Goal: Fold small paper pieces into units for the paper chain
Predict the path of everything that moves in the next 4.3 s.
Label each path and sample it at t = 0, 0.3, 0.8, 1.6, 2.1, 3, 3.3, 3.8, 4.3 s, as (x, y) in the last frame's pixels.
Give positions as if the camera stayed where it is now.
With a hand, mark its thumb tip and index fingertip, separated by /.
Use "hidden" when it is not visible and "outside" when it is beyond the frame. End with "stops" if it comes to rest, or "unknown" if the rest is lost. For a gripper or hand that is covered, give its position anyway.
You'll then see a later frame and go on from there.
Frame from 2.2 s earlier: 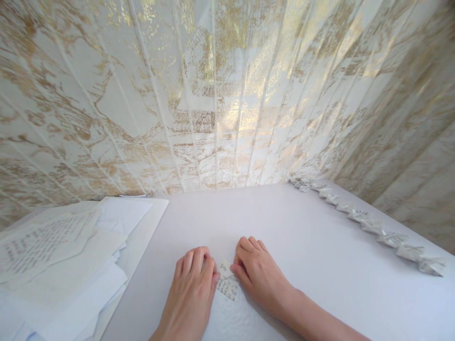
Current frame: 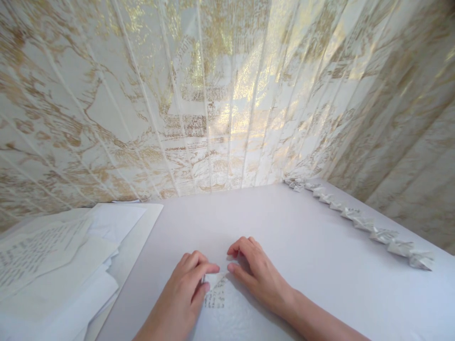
small folded paper with printed text: (216, 289) (216, 264) (218, 272) (220, 268) (219, 268) (222, 269) (221, 269) (223, 269) (211, 268)
left hand: (205, 281)/(219, 276) (209, 263)/(208, 269) (213, 273)/(211, 285) (209, 275)/(206, 286) (209, 271)/(206, 282) (206, 271)/(220, 264) (205, 272)/(221, 265) (200, 275)/(222, 264) (205, 279)/(216, 265)
right hand: (232, 266)/(230, 260) (219, 283)/(226, 276) (226, 273)/(228, 281) (230, 267)/(232, 273) (231, 263)/(234, 268) (225, 269)/(227, 261) (237, 266)/(225, 264) (248, 267)/(231, 262) (226, 268)/(217, 273)

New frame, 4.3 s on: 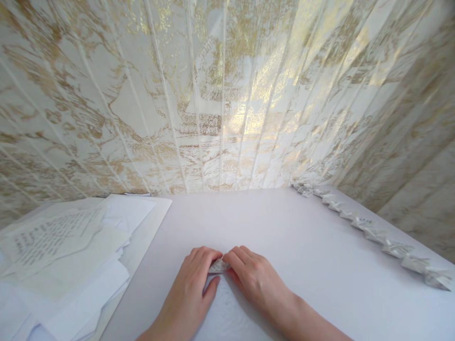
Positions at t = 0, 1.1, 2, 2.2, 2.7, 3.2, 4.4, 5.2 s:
small folded paper with printed text: (218, 266) (226, 280) (223, 281) (224, 281) (222, 281) (224, 281) (230, 284) (235, 276)
left hand: (212, 276)/(223, 263) (215, 283)/(229, 286) (214, 273)/(213, 284) (215, 272)/(214, 283) (207, 271)/(211, 277) (210, 272)/(227, 261) (215, 286)/(221, 290) (223, 276)/(225, 285)
right hand: (232, 267)/(224, 271) (240, 280)/(229, 286) (234, 275)/(233, 282) (229, 271)/(232, 278) (233, 272)/(232, 272) (241, 274)/(235, 276) (238, 283)/(229, 290) (242, 281)/(243, 286)

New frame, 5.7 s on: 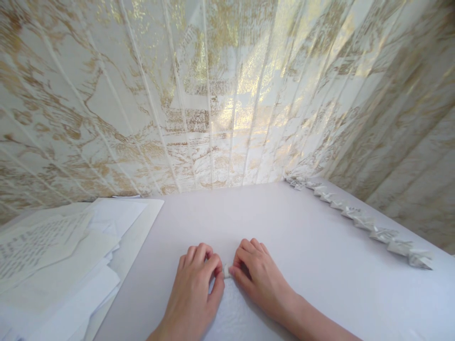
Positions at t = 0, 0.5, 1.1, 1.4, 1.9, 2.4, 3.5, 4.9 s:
small folded paper with printed text: (227, 272) (227, 271) (227, 275) (225, 274) (226, 275) (224, 266) (227, 271) (231, 285)
left hand: (218, 271)/(220, 280) (217, 272)/(220, 276) (216, 271)/(219, 275) (215, 273)/(219, 278) (213, 272)/(218, 277) (220, 269)/(223, 268) (221, 275)/(228, 274) (215, 287)/(228, 297)
right hand: (233, 267)/(237, 273) (237, 269)/(235, 270) (237, 274)/(224, 277) (236, 271)/(225, 272) (238, 273)/(223, 273) (234, 269)/(227, 270) (234, 281)/(227, 281) (244, 284)/(235, 294)

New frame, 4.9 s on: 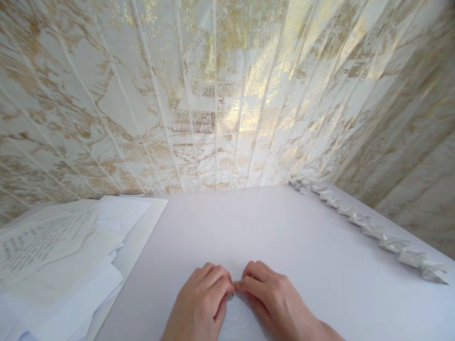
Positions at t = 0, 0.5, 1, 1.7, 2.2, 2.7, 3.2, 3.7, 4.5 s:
left hand: (216, 290)/(229, 301) (218, 317)/(230, 295) (214, 315)/(227, 293) (220, 291)/(228, 295) (222, 284)/(224, 293) (223, 284)/(224, 293) (224, 282)/(225, 287) (222, 283)/(224, 279) (226, 290)/(233, 286)
right hand: (246, 288)/(236, 298) (241, 298)/(232, 295) (232, 308)/(226, 289) (232, 283)/(239, 296) (239, 282)/(237, 297) (238, 284)/(236, 294) (235, 281)/(237, 281) (232, 281)/(240, 280) (241, 293)/(236, 283)

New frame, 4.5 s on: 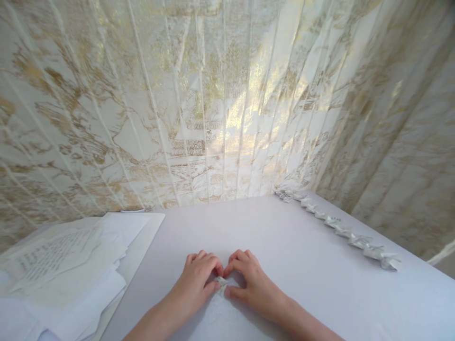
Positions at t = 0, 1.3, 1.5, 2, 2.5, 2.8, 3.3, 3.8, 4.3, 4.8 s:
small folded paper with printed text: (222, 283) (218, 268) (218, 269) (217, 269) (218, 269) (217, 268) (217, 272) (216, 271) (218, 276) (221, 284)
left hand: (216, 288)/(222, 283) (217, 271)/(215, 271) (213, 270)/(213, 273) (215, 275)/(213, 284) (215, 272)/(212, 280) (215, 274)/(212, 283) (212, 276)/(208, 289) (214, 271)/(211, 264) (214, 280)/(217, 292) (219, 285)/(207, 306)
right hand: (229, 290)/(225, 282) (225, 267)/(221, 271) (223, 271)/(220, 275) (219, 273)/(222, 284) (217, 271)/(225, 279) (217, 272)/(225, 280) (216, 271)/(227, 272) (216, 268)/(219, 268) (214, 274)/(224, 284) (214, 282)/(228, 294)

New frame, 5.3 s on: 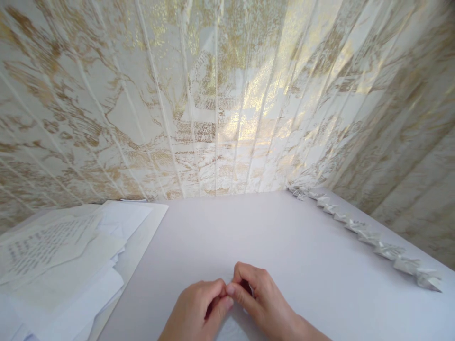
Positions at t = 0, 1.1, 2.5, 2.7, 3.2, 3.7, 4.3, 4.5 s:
small folded paper with printed text: hidden (224, 285) (227, 277) (227, 280) (225, 283) (221, 269) (218, 278) (220, 278)
left hand: (230, 296)/(224, 318) (219, 284)/(222, 288) (218, 274)/(220, 273) (228, 283)/(226, 284) (224, 286)/(221, 301) (219, 274)/(219, 273) (219, 271)/(222, 273) (221, 276)/(226, 280)
right hand: (224, 282)/(242, 299) (233, 283)/(231, 292) (229, 283)/(228, 272) (232, 286)/(227, 273) (229, 287)/(231, 298) (238, 272)/(234, 276) (228, 285)/(228, 294) (231, 278)/(228, 285)

